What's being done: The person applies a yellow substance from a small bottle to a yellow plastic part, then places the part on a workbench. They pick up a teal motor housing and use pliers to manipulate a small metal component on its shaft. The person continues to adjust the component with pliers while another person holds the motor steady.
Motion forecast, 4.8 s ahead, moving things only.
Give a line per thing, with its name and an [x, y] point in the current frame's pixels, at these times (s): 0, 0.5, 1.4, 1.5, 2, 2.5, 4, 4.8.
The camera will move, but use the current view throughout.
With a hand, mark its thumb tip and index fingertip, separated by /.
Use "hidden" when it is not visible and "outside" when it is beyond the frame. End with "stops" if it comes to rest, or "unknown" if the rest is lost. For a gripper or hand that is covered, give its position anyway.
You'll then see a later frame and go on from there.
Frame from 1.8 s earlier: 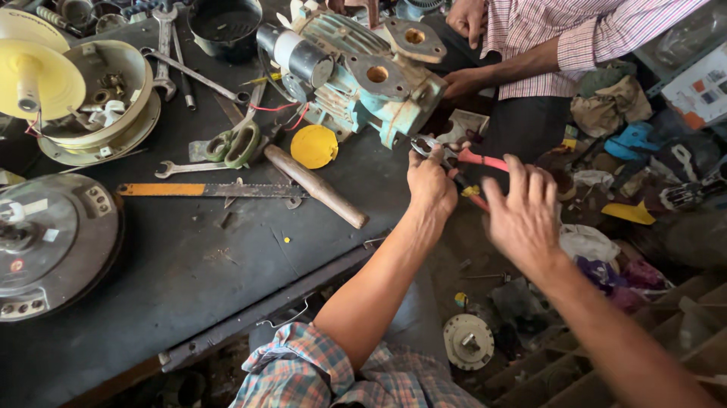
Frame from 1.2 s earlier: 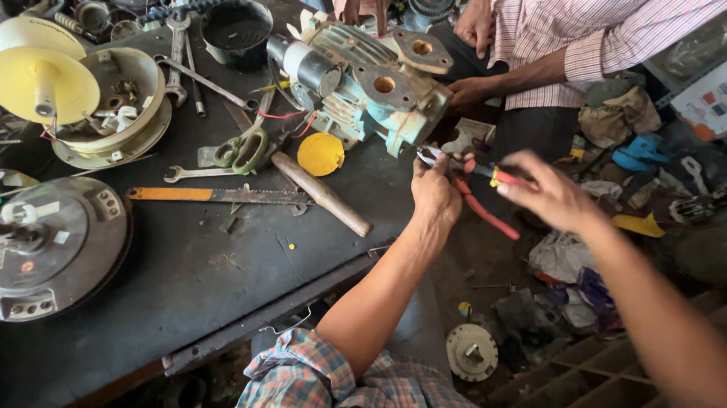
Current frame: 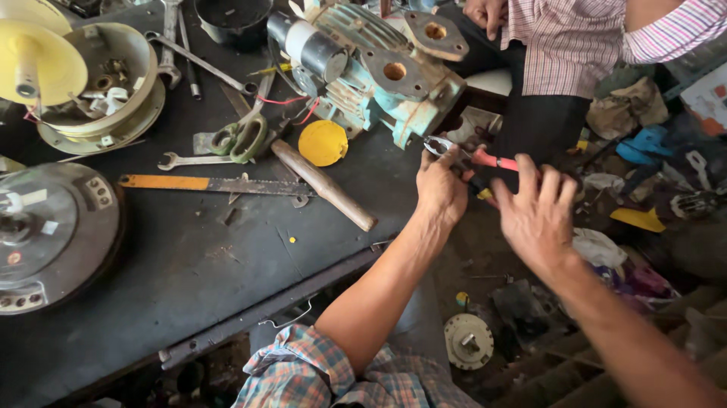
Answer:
right hand: [500, 200]/[501, 184] [507, 190]/[504, 172] [507, 186]/[508, 167] [501, 199]/[510, 163] [503, 216]/[489, 197] [510, 193]/[504, 201] [501, 198]/[498, 181] [508, 207]/[494, 193]

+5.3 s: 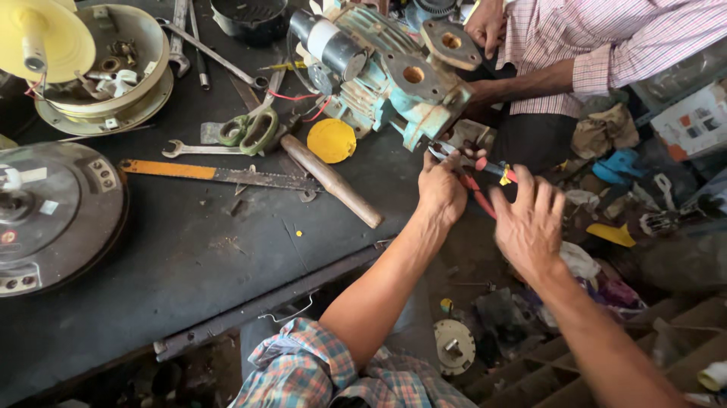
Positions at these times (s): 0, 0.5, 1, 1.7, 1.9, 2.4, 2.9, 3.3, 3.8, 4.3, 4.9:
right hand: [499, 208]/[497, 191] [510, 200]/[512, 179] [513, 229]/[503, 206] [518, 200]/[509, 193] [509, 211]/[519, 170] [511, 216]/[495, 185] [503, 214]/[509, 168] [507, 222]/[498, 173] [509, 205]/[499, 199] [503, 220]/[508, 169] [519, 204]/[496, 194]

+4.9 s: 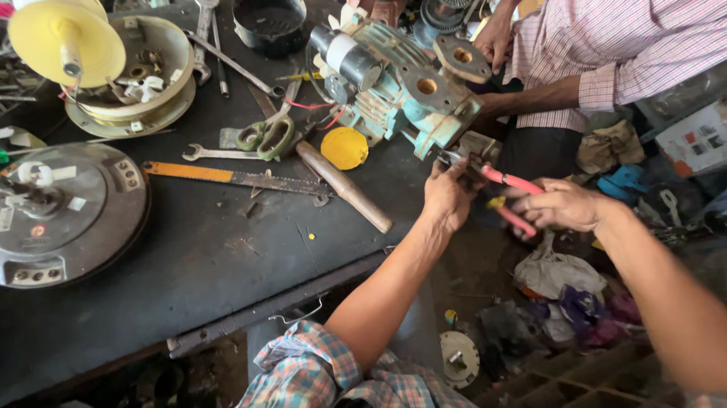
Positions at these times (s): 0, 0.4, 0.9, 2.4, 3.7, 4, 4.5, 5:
red-handled pliers: [484, 180] [479, 185] [485, 214] [255, 214] [252, 223] [252, 225] [252, 226] [255, 218]
T-handle socket wrench with blue grip: [217, 45] [217, 45] [217, 45] [217, 45] [217, 45] [217, 45] [215, 11] outside
left hand: [463, 161]/[461, 151] [464, 164]/[459, 152] [473, 188]/[466, 168] [259, 174]/[216, 124] [256, 179]/[220, 130] [257, 182]/[218, 130] [257, 181]/[218, 129] [263, 176]/[221, 123]
right hand: [525, 207]/[502, 198] [526, 214]/[509, 204] [518, 262]/[502, 243] [234, 86]/[230, 76] [220, 69]/[224, 59] [230, 67]/[236, 68] [219, 59]/[232, 48] outside

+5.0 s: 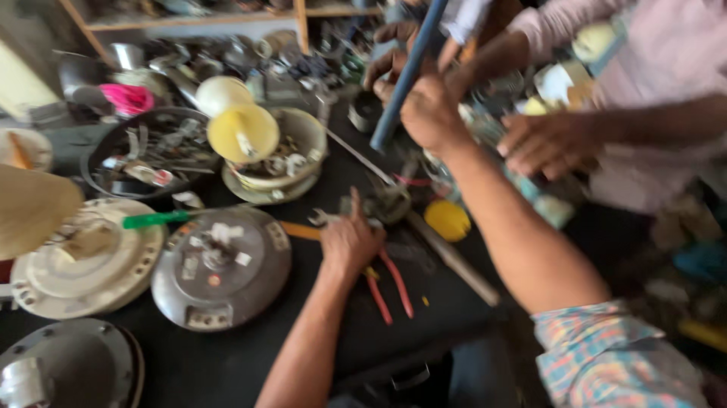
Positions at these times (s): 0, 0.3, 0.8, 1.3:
red-handled pliers: [377, 266] [377, 258] [425, 261] [425, 261]
T-handle socket wrench with blue grip: [415, 85] [688, 208] [680, 315] [656, 277]
left hand: [380, 229]/[347, 185] [374, 224]/[345, 183] [439, 207]/[427, 166] [541, 210]/[529, 195]
right hand: [380, 82]/[383, 45] outside/[698, 133] [660, 296]/[657, 305] [695, 318]/[694, 291]

